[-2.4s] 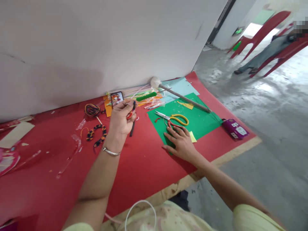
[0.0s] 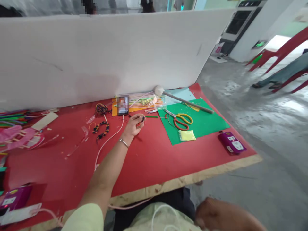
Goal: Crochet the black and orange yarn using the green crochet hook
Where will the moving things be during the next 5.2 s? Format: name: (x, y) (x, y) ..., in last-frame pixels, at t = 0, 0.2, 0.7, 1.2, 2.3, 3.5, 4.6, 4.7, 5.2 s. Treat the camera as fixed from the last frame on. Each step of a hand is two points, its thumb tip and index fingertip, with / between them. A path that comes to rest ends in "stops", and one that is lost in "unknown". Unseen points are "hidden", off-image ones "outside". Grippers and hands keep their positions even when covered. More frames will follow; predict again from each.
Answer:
green crochet hook: (152, 117) (138, 114) (115, 115) (134, 114) (145, 103) (153, 107) (156, 107) (157, 106) (160, 103)
black and orange yarn piece: (142, 119) (131, 118) (110, 119) (126, 117) (137, 111) (144, 108) (146, 105) stops
smartphone: (123, 105) (123, 105) (120, 102) (137, 103) (145, 105) stops
yellow dotted sheet in clear wrapper: (145, 101) (145, 101) (145, 101) (145, 101) (155, 100) (171, 100) stops
left hand: (142, 117)/(141, 116) (133, 115)/(133, 115) (110, 113)/(113, 113) (127, 114)/(126, 114) (139, 106)/(137, 107) (144, 107)/(142, 107) (147, 106)/(145, 103) stops

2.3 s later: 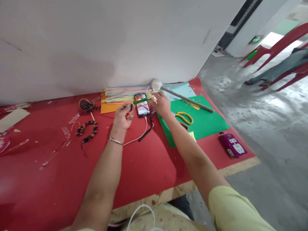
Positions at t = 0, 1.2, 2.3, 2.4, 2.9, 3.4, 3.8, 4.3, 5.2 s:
green crochet hook: (141, 101) (150, 106) (155, 107) (156, 106) (160, 102) (160, 106) (160, 105) (158, 107) (150, 100)
black and orange yarn piece: (130, 110) (139, 107) (141, 105) (142, 105) (144, 105) (141, 107) (142, 108) (141, 106) (134, 97)
yellow dotted sheet in clear wrapper: (152, 97) (173, 99) stops
left hand: (132, 104)/(131, 106) (139, 106)/(137, 106) (144, 106)/(141, 101) (144, 106)/(142, 101) (144, 108)/(142, 99) (141, 107)/(142, 102) (142, 107)/(142, 98) (142, 105)/(139, 97) (135, 100)/(131, 94)
right hand: (152, 101)/(151, 94) (143, 105)/(139, 106) (146, 110)/(143, 105) (146, 108)/(144, 105) (151, 101)/(147, 101) (147, 107)/(145, 104) (148, 107)/(145, 104) (147, 108)/(144, 106) (142, 106)/(136, 97)

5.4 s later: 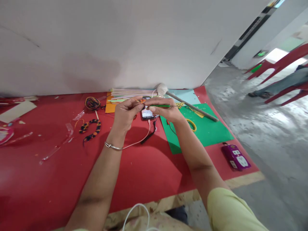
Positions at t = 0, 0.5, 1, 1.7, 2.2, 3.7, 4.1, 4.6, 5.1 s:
left hand: (144, 106)/(142, 98) (146, 107)/(145, 99) (146, 110)/(144, 98) (146, 109)/(143, 99) (145, 108)/(143, 98) (145, 106)/(140, 92) stops
right hand: (150, 109)/(145, 105) (151, 108)/(147, 108) (150, 104)/(148, 104) (148, 108)/(146, 105) (150, 105)/(148, 106) (148, 101)/(146, 101) stops

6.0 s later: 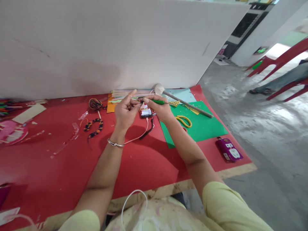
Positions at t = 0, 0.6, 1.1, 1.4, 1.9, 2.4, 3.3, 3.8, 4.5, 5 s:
green crochet hook: (158, 101) (156, 100) (155, 100) (154, 101) (149, 101) (147, 101) (152, 105) (153, 104) (156, 101) (158, 100)
black and orange yarn piece: (141, 101) (139, 101) (138, 101) (137, 100) (129, 106) (128, 106) (135, 104) (136, 103) (138, 103) (138, 106)
left hand: (142, 104)/(136, 90) (139, 104)/(134, 91) (139, 104)/(133, 91) (138, 103)/(132, 90) (131, 100)/(129, 96) (130, 101)/(127, 92) (136, 103)/(134, 95) (141, 105)/(134, 91) (139, 110)/(138, 100) (139, 111)/(140, 106)
right hand: (143, 99)/(143, 100) (141, 98)/(141, 100) (141, 98)/(140, 100) (140, 100)/(139, 101) (150, 106)/(142, 93) (150, 110)/(144, 104) (139, 105)/(135, 101) (139, 103)/(137, 101) (145, 101)/(144, 103) (147, 104)/(144, 105)

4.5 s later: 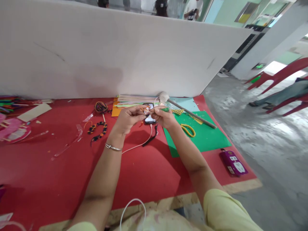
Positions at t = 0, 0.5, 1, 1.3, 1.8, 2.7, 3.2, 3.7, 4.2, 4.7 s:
green crochet hook: (165, 110) (166, 109) (166, 111) (164, 113) (161, 118) (165, 115) (164, 117) (165, 115) stops
left hand: (148, 118)/(148, 107) (148, 118)/(148, 114) (146, 117)/(147, 112) (144, 115)/(146, 112) (140, 110)/(141, 104) (141, 111)/(142, 108) stops
right hand: (155, 109)/(152, 111) (155, 112)/(152, 113) (153, 113)/(150, 113) (150, 115)/(147, 116) (150, 116)/(146, 114) (151, 113)/(148, 113) stops

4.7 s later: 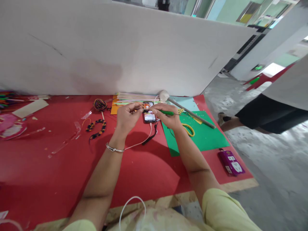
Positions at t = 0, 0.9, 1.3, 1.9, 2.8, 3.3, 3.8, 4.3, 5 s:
green crochet hook: (167, 113) (161, 127) (164, 123) (169, 116) (167, 113) (167, 113) (169, 115) (171, 115) (170, 117)
left hand: (143, 110)/(144, 105) (144, 109)/(142, 106) (144, 113)/(145, 108) (145, 116)/(146, 113) (147, 112)/(147, 104) (148, 112)/(147, 105) (146, 113)/(148, 106) (148, 113)/(148, 106) (145, 115)/(147, 108)
right hand: (153, 111)/(149, 111) (147, 117)/(144, 115) (148, 119)/(145, 115) (155, 118)/(151, 117) (154, 113)/(149, 109) (156, 113)/(150, 109) (156, 117)/(151, 111) (157, 117)/(152, 112) (157, 121)/(151, 115)

